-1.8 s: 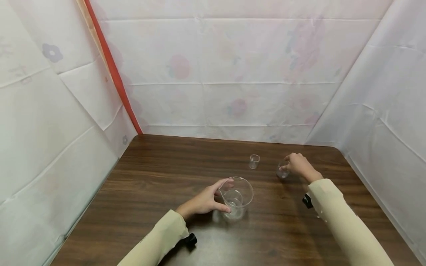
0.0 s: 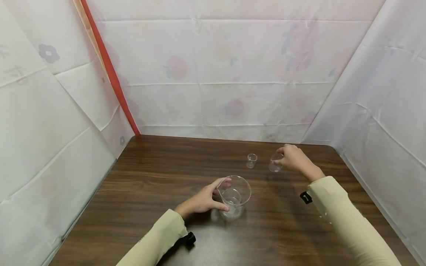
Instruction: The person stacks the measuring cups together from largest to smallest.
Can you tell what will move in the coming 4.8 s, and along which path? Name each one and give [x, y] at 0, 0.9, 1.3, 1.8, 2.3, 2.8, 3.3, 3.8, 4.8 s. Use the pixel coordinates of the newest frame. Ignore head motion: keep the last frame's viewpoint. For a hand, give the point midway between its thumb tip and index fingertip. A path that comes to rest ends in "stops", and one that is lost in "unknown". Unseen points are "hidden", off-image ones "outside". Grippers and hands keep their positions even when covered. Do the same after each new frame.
medium clear glass beaker: [276, 163] [270, 163] [268, 164] [265, 165] [259, 164] [253, 166] [249, 169] [243, 173] [238, 184]
right hand: [269, 158] [263, 159] [261, 160] [258, 160] [252, 161] [244, 163] [240, 168] [234, 172] [228, 183]

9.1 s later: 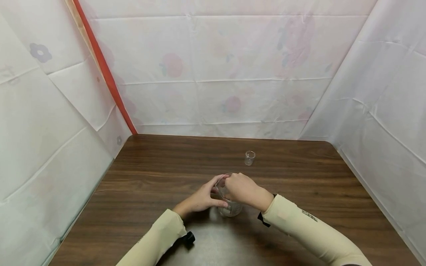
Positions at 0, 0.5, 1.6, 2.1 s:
right hand: [222, 195] [222, 197] [221, 182] [225, 178]

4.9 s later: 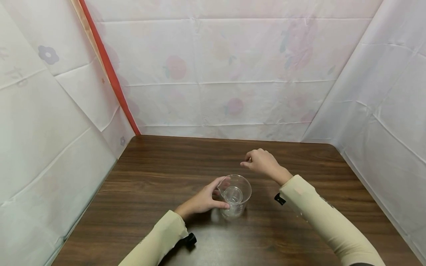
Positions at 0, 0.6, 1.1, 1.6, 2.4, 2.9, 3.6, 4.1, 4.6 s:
right hand: [237, 164] [238, 161] [241, 159] [243, 160] [245, 155] stops

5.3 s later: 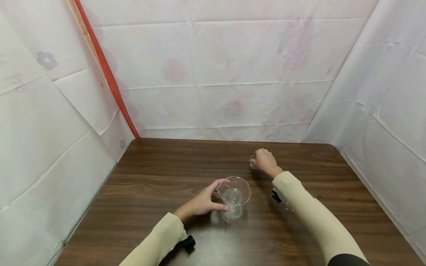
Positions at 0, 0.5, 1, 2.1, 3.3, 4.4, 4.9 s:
small clear glass beaker: [254, 162] [253, 163] [253, 163] [251, 160] [249, 157] stops
right hand: [248, 159] [247, 160] [246, 160] [244, 157] [241, 154] stops

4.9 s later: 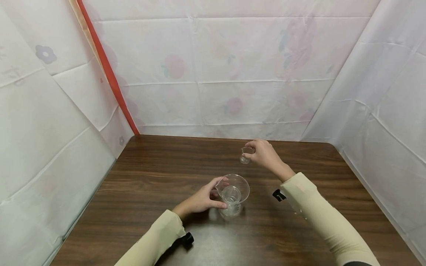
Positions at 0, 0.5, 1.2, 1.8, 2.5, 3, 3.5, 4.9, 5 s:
small clear glass beaker: [246, 155] [245, 156] [242, 159] [241, 160] [237, 166] [234, 173] [233, 180] [231, 191] [231, 191]
right hand: [238, 152] [237, 153] [235, 155] [233, 157] [229, 165] [226, 173] [223, 179] [221, 191] [221, 192]

